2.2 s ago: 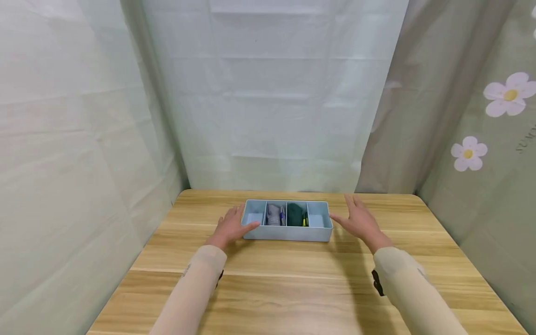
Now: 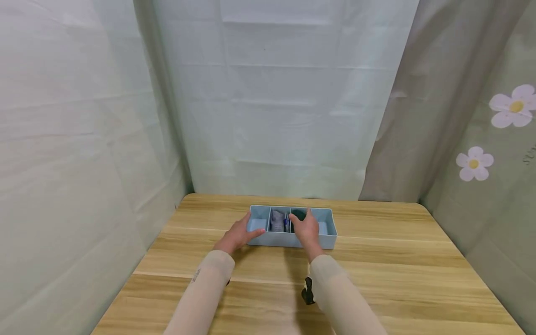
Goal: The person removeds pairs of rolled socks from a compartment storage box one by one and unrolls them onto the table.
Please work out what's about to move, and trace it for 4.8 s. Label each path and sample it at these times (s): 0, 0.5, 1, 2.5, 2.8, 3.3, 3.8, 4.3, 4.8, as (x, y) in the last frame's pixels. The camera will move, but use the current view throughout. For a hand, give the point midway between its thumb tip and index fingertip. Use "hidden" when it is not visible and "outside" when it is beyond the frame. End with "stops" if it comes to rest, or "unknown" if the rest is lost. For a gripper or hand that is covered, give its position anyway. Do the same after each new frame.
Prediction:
right hand: (291, 212) (291, 212) (292, 212) (288, 225) (287, 225) (290, 223) (294, 217) (298, 211) (295, 205)

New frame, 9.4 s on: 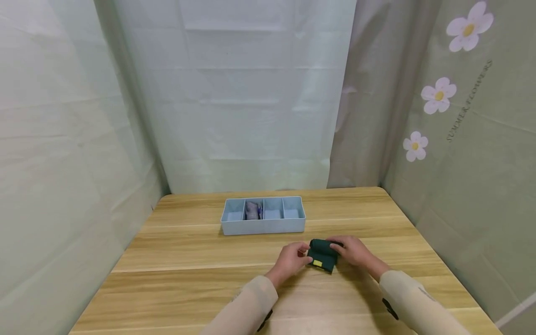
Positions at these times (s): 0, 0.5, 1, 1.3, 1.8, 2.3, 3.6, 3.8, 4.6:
left hand: (303, 255) (305, 259) (306, 263) (309, 266) (309, 267) (309, 268) (307, 267) (309, 264) (309, 263)

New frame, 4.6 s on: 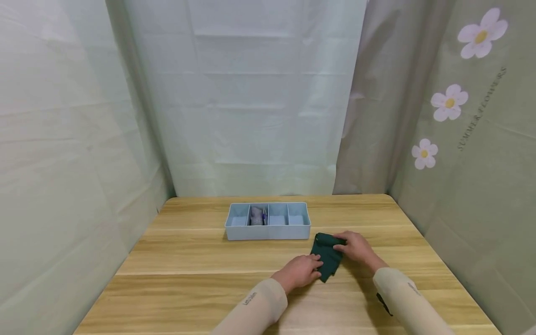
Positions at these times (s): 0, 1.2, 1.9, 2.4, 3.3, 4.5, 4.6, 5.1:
right hand: (325, 242) (331, 237) (332, 233) (333, 234) (334, 235) (344, 244) (344, 244) (334, 241)

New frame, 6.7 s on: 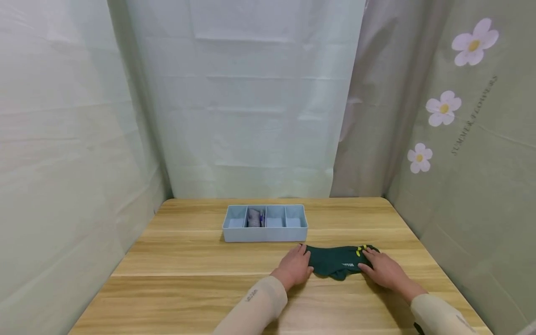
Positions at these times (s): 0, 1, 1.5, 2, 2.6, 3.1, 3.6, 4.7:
left hand: (303, 262) (308, 263) (314, 259) (320, 266) (313, 258) (322, 268) (313, 262) (308, 262)
right hand: (352, 260) (353, 267) (346, 263) (345, 267) (344, 273) (333, 267) (328, 273) (334, 260)

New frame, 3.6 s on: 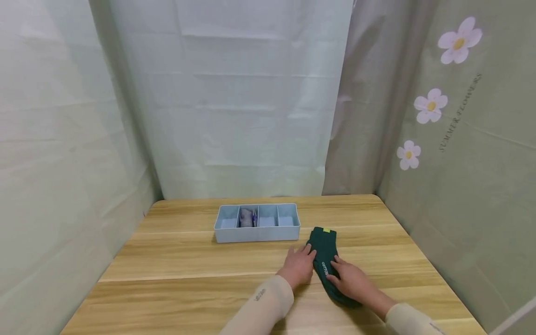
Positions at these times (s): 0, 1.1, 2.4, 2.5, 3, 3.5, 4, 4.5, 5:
dark green sock with yellow marks: (327, 262) (325, 268) (344, 267) (349, 267) (357, 270) (347, 260) (342, 259) stops
dark green sock with yellow marks: hidden (327, 288) (325, 270) stops
left hand: (306, 261) (301, 260) (301, 263) (301, 262) (303, 261) (314, 272) (314, 269) (303, 250) (269, 220)
right hand: (321, 271) (326, 258) (345, 259) (349, 260) (357, 261) (340, 281) (339, 274) (326, 245) (301, 223)

